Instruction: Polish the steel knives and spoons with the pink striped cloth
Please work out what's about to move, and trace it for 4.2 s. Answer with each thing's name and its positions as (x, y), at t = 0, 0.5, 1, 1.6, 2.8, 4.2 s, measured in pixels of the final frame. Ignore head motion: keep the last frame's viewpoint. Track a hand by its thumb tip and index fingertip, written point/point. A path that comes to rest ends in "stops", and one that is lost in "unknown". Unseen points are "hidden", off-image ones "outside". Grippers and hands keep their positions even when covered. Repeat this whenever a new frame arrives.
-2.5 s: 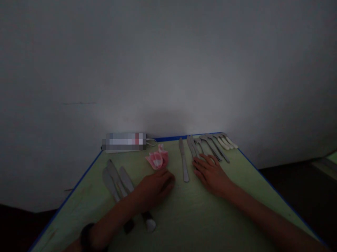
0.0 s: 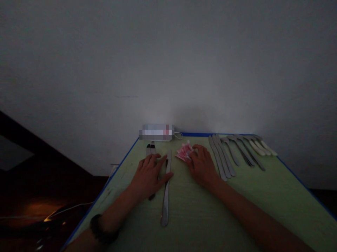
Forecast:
pink striped cloth: (185, 152) (193, 155) (205, 144) (214, 142) (197, 141) (193, 140)
steel table knife: (167, 188) (167, 186) (176, 165) (193, 160) (196, 162) (197, 147)
steel table knife: (148, 154) (151, 165) stops
steel table knife: (153, 150) (153, 166) stops
left hand: (170, 173)/(167, 157) (173, 177)/(165, 174) (172, 170)/(173, 172) (195, 155)/(197, 155) (199, 160)/(199, 159) (202, 157)/(201, 162)
right hand: (188, 159)/(188, 153) (198, 149)/(199, 142) (211, 133)/(207, 137) (215, 134)/(218, 132) (209, 127)/(200, 133) (196, 138)/(195, 139)

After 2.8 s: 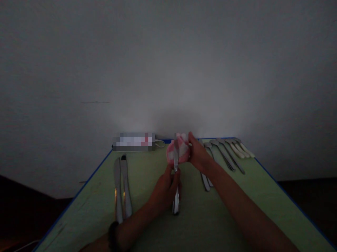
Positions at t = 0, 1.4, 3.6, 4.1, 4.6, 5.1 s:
pink striped cloth: (179, 150) (174, 150) (188, 141) (201, 136) (204, 137) (182, 148)
steel table knife: (176, 175) (177, 158) (187, 158) (195, 156) (196, 156) (185, 150)
left hand: (180, 172)/(180, 171) (182, 169)/(182, 175) (185, 177)/(184, 186) (185, 176)/(191, 182) (185, 177)/(184, 185) (182, 171)/(183, 181)
right hand: (189, 135)/(180, 142) (175, 149)/(175, 150) (190, 136)/(183, 149) (208, 125)/(193, 133) (212, 126)/(198, 135) (190, 138)/(178, 152)

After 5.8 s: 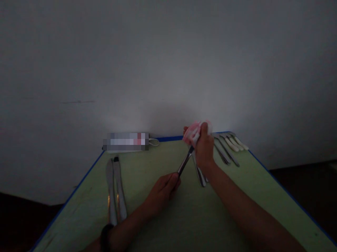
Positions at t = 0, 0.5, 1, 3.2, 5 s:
pink striped cloth: (195, 134) (173, 151) (202, 130) (185, 159) (197, 145)
steel table knife: (190, 153) (178, 149) (194, 151) (183, 172) (193, 166)
left hand: (179, 173)/(176, 190) (175, 169)/(173, 183) (181, 177)/(176, 194) (178, 188)/(176, 202) (180, 196)/(173, 212)
right hand: (205, 124)/(187, 133) (180, 139)/(171, 153) (215, 120)/(196, 126) (194, 152)/(182, 164) (203, 137)/(195, 150)

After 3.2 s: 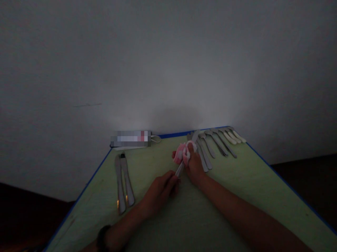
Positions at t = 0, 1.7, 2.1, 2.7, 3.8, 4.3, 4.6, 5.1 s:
pink striped cloth: (184, 152) (194, 139) (194, 138) (193, 138) (174, 161) (174, 163) (177, 159) (174, 161)
steel table knife: (182, 163) (190, 157) (188, 155) (190, 154) (180, 158) (179, 159) (181, 161) (180, 158)
left hand: (177, 177)/(176, 189) (179, 183)/(174, 197) (178, 178)/(176, 191) (173, 177)/(170, 192) (174, 177)/(171, 166) (170, 182)/(174, 178) (175, 181)/(174, 179) (173, 182)/(173, 184)
right hand: (192, 145)/(182, 157) (199, 131)/(193, 143) unknown

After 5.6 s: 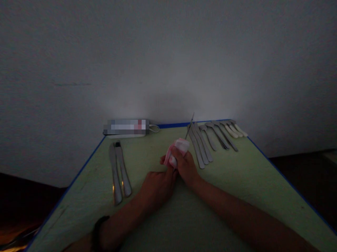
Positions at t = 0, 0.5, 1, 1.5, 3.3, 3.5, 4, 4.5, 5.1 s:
pink striped cloth: (176, 152) (177, 151) (176, 151) (175, 152) (177, 151) (190, 140) (192, 134) (184, 137) (181, 150)
steel table knife: (181, 150) (181, 151) (180, 151) (180, 151) (181, 156) (187, 156) (188, 154) (184, 152) (184, 151)
left hand: (175, 173)/(173, 171) (175, 171)/(176, 173) (175, 170)/(175, 170) (176, 171)/(175, 173) (179, 181)/(174, 188) (180, 187)/(175, 192) (177, 178)/(174, 185) (176, 176)/(175, 182) (177, 173)/(177, 174)
right hand: (173, 147)/(167, 156) (175, 146)/(168, 156) (173, 148)/(167, 157) (173, 149)/(168, 157) (181, 142)/(172, 155) (191, 132)/(182, 146) (192, 129)/(181, 143) (183, 132)/(185, 133) (183, 138)/(179, 149)

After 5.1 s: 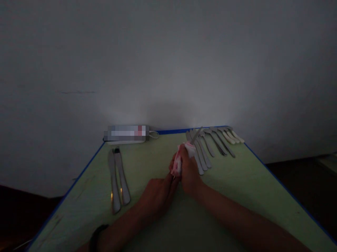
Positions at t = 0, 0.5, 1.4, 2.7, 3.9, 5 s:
pink striped cloth: (181, 157) (204, 142) (206, 142) (188, 155) (189, 150) (201, 142)
steel table knife: (184, 157) (193, 159) (195, 159) (183, 166) (182, 163) (192, 159)
left hand: (177, 180)/(177, 181) (181, 185)/(177, 188) (182, 186)/(177, 191) (179, 184)/(176, 191) (177, 181)/(175, 188) (181, 182)/(177, 188)
right hand: (184, 145)/(179, 156) (207, 126)/(202, 139) (209, 125)/(205, 136) (189, 139)/(187, 151) (193, 133)/(189, 145) (199, 133)/(194, 144)

